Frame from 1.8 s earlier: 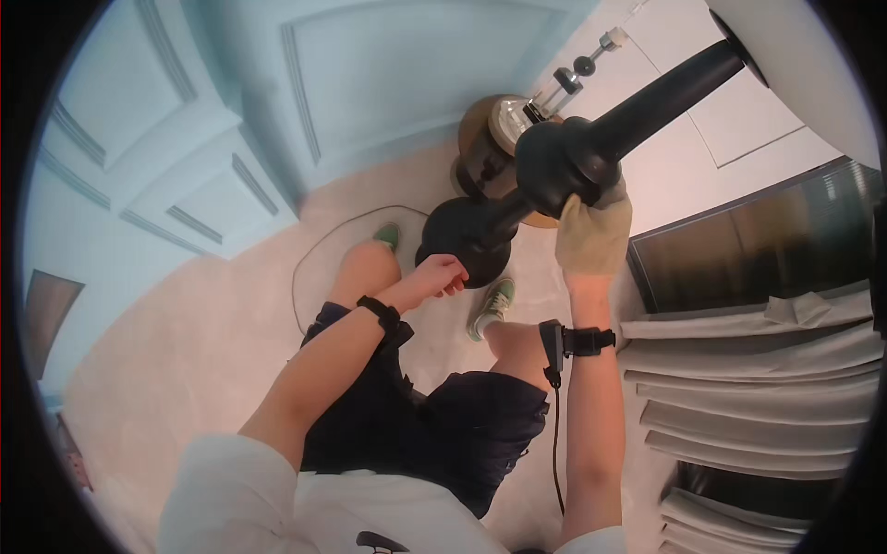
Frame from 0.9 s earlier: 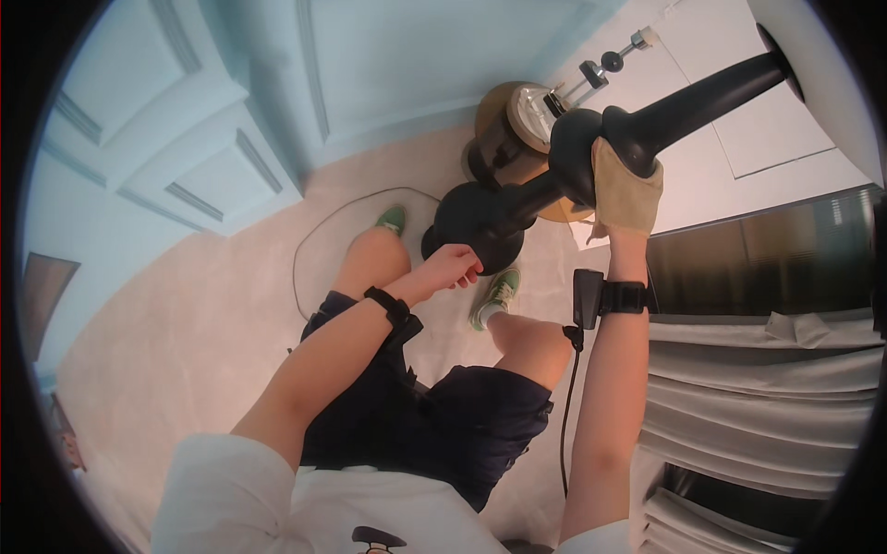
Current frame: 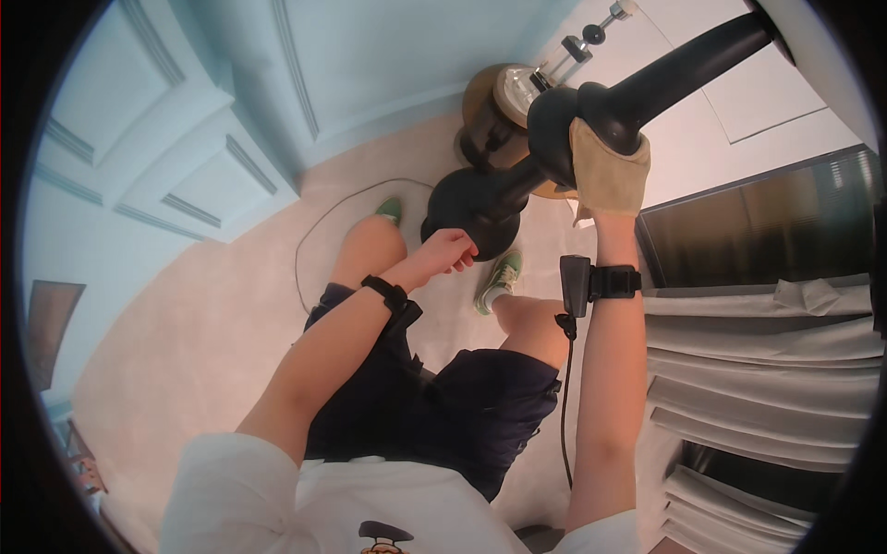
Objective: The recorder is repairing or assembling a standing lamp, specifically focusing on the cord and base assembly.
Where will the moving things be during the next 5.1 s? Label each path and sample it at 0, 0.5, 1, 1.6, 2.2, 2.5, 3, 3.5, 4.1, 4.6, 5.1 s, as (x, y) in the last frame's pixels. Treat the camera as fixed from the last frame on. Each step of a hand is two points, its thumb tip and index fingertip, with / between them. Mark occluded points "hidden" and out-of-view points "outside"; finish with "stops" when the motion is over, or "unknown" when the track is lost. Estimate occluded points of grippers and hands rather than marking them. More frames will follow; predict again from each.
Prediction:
tan cleaning cloth: (608, 175) (634, 198) (658, 212) (576, 292) (541, 274) (569, 263) (577, 204) (577, 204) hidden hidden (616, 367)
left hand: (467, 243)/(473, 254) (574, 117)/(563, 89) (666, 109)/(633, 56) (673, 115)/(642, 68) (662, 113)/(636, 72) (656, 114)/(632, 77) (658, 115)/(634, 70) (653, 107)/(624, 63) (672, 116)/(648, 71) (682, 112)/(656, 75) (664, 100)/(638, 61)
right hand: (582, 123)/(603, 132) (581, 123)/(605, 133) (586, 134)/(597, 144) (545, 280)/(549, 279) (522, 266)/(520, 270) (544, 251)/(543, 248) (543, 267)/(539, 255) (568, 301)/(561, 294) (563, 200)/(548, 194) (569, 195)/(561, 183) (647, 371)/(647, 360)

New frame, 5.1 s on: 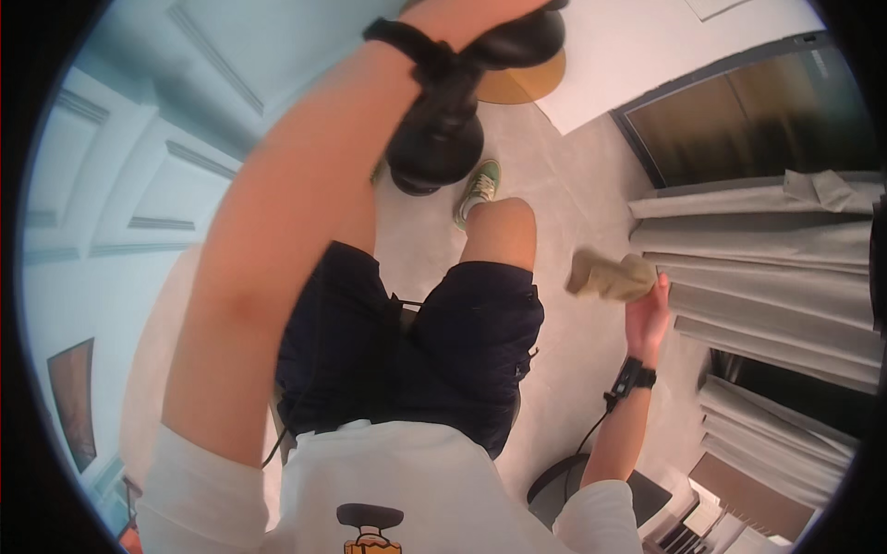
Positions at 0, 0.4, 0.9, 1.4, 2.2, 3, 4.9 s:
tan cleaning cloth: (611, 276) (572, 340) (560, 326) (540, 286) (461, 214) (452, 256) (453, 222)
black power cord with plug and round switch: (301, 160) (296, 183) (424, 165) (380, 122) (330, 171) stops
left hand: outside (490, 315)/(477, 292) (422, 171)/(414, 166) (380, 117)/(377, 118) (325, 172)/(310, 174) (337, 186)/(317, 182) (336, 176)/(318, 171)
right hand: (658, 279)/(655, 267) (608, 320)/(613, 305) (569, 325)/(573, 305) (545, 275)/(537, 257) (470, 196)/(456, 194) (427, 264)/(428, 230) (428, 214)/(425, 219)

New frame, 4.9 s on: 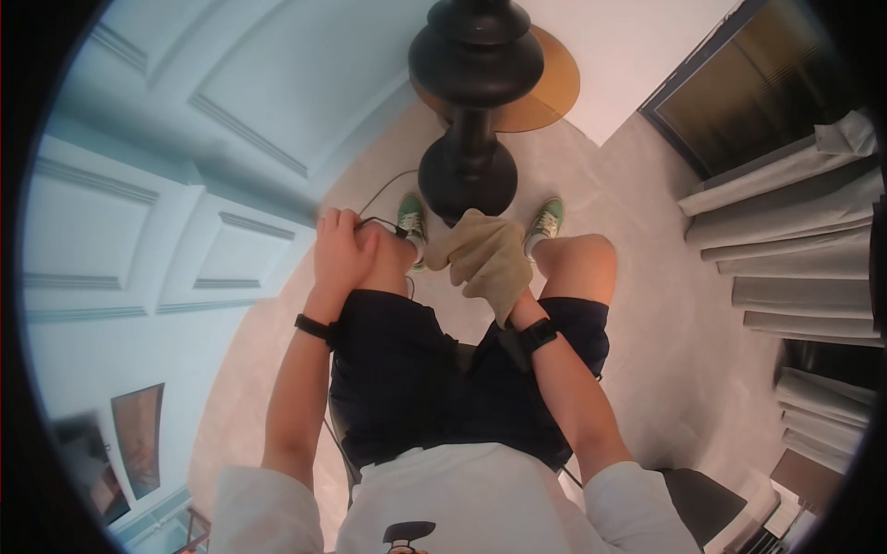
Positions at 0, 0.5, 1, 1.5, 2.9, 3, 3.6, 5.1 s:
tan cleaning cloth: (484, 258) (488, 258) (477, 260) (485, 259) (503, 266) (502, 266) (502, 256) (514, 256)
black power cord with plug and round switch: (374, 220) (385, 222) (376, 231) (387, 230) (462, 273) (460, 274) (470, 258) (483, 255)
left hand: (374, 228)/(357, 226) (378, 232)/(368, 225) (369, 234)/(361, 230) (387, 232)/(373, 230) (458, 303)/(449, 292) (465, 299)/(456, 288) (466, 263)/(467, 272) (478, 260)/(488, 271)
right hand: (472, 250)/(470, 255) (471, 248)/(480, 271) (456, 248)/(467, 266) (473, 250)/(477, 260) (482, 260)/(477, 241) (483, 261)/(476, 241) (479, 252)/(478, 241) (518, 235)/(506, 224)

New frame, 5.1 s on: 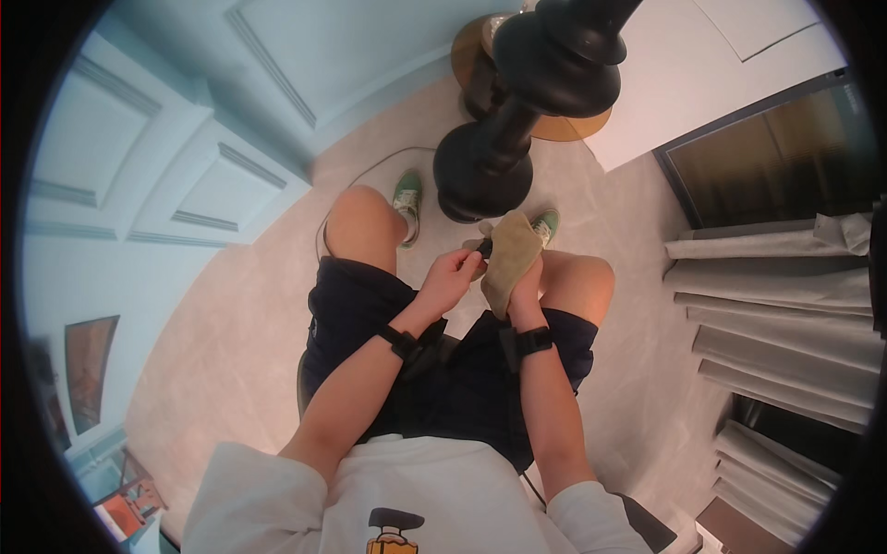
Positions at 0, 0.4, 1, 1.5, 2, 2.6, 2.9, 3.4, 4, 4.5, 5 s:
tan cleaning cloth: (510, 258) (503, 257) (498, 262) (499, 254) (484, 267) (498, 258) (501, 262) (493, 267) (483, 268) (496, 267) (482, 297)
black power cord with plug and round switch: (481, 251) (474, 252) (470, 250) (469, 253) (468, 243) (487, 245) (486, 247) (474, 242) (468, 239) (481, 249) (463, 260)
left hand: (478, 255)/(484, 267) (477, 259)/(477, 262) (472, 253)/(470, 247) (472, 260)/(465, 253) (466, 251)/(468, 255) (473, 252)/(478, 274) (478, 256)/(484, 281) (473, 251)/(476, 270) (468, 252)/(466, 263) (466, 252)/(465, 257) (462, 271)/(468, 251)
right hand: (519, 239)/(509, 225) (505, 238)/(494, 228) (479, 248)/(479, 228) (496, 246)/(495, 233) (481, 252)/(477, 239) (499, 251)/(487, 239) (498, 250)/(484, 239) (492, 249)/(484, 238) (484, 247)/(473, 243) (494, 248)/(485, 238) (457, 288)/(457, 256)

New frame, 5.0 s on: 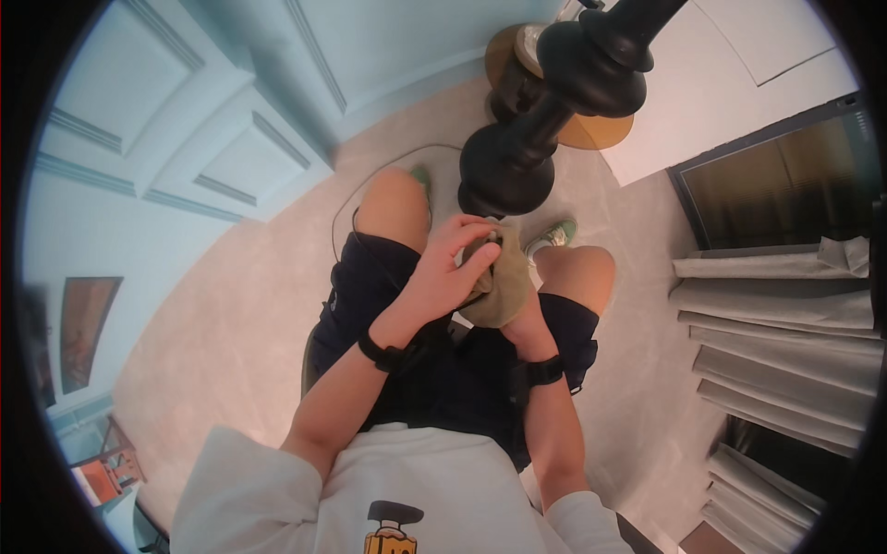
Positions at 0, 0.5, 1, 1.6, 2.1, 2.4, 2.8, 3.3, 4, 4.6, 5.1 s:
tan cleaning cloth: (503, 281) (456, 270) (452, 283) (468, 316) (435, 296) (455, 299) (411, 275) (424, 276) (389, 257) (448, 225) (468, 178)
black power cord with plug and round switch: (491, 242) (435, 223) (432, 239) (469, 265) (400, 217) (442, 191) (320, 244) (356, 265) (267, 259) (396, 220) (270, 228)
left hand: (491, 249)/(497, 232) (433, 220)/(457, 210) (429, 228)/(452, 205) (470, 276)/(489, 234) (390, 160)/(402, 133) (448, 195)/(470, 181) (200, 167)/(214, 214) (297, 242)/(281, 224) (127, 233)/(157, 274) (393, 188)/(395, 232) (93, 278)/(135, 319)
right hand: (481, 270)/(483, 241) (425, 281)/(433, 235) (415, 284)/(422, 236) (466, 278)/(448, 248) (428, 307)/(422, 262) (440, 309)/(439, 257) (408, 301)/(394, 261) (418, 295)/(407, 259) (387, 275)/(390, 264) (417, 242)/(419, 206) (460, 183)/(457, 160)

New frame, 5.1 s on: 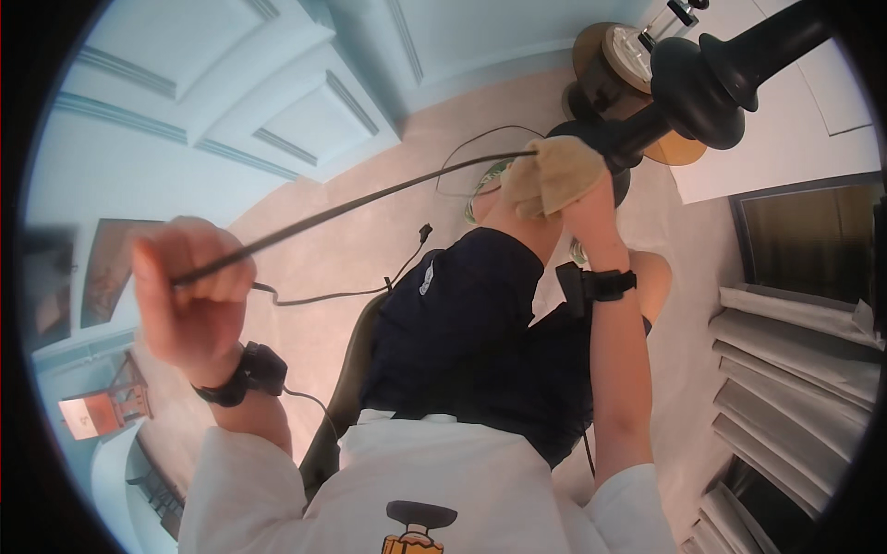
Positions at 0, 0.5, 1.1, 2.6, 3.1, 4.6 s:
tan cleaning cloth: (554, 176) (622, 250) (597, 277) (593, 297) (583, 293) (571, 276)
black power cord with plug and round switch: (353, 205) (547, 221) (544, 285) (558, 278) (559, 282) (546, 279)
left hand: (130, 253)/(181, 299) (516, 238)/(517, 266) (533, 288)/(528, 298) (537, 290)/(534, 288) (550, 325)/(540, 324) (540, 317)/(526, 316)
right hand: (545, 180)/(545, 156) (607, 255)/(618, 236) (635, 281)/(639, 267) (600, 295)/(591, 268) (580, 274)/(575, 259) (553, 279)/(549, 264)

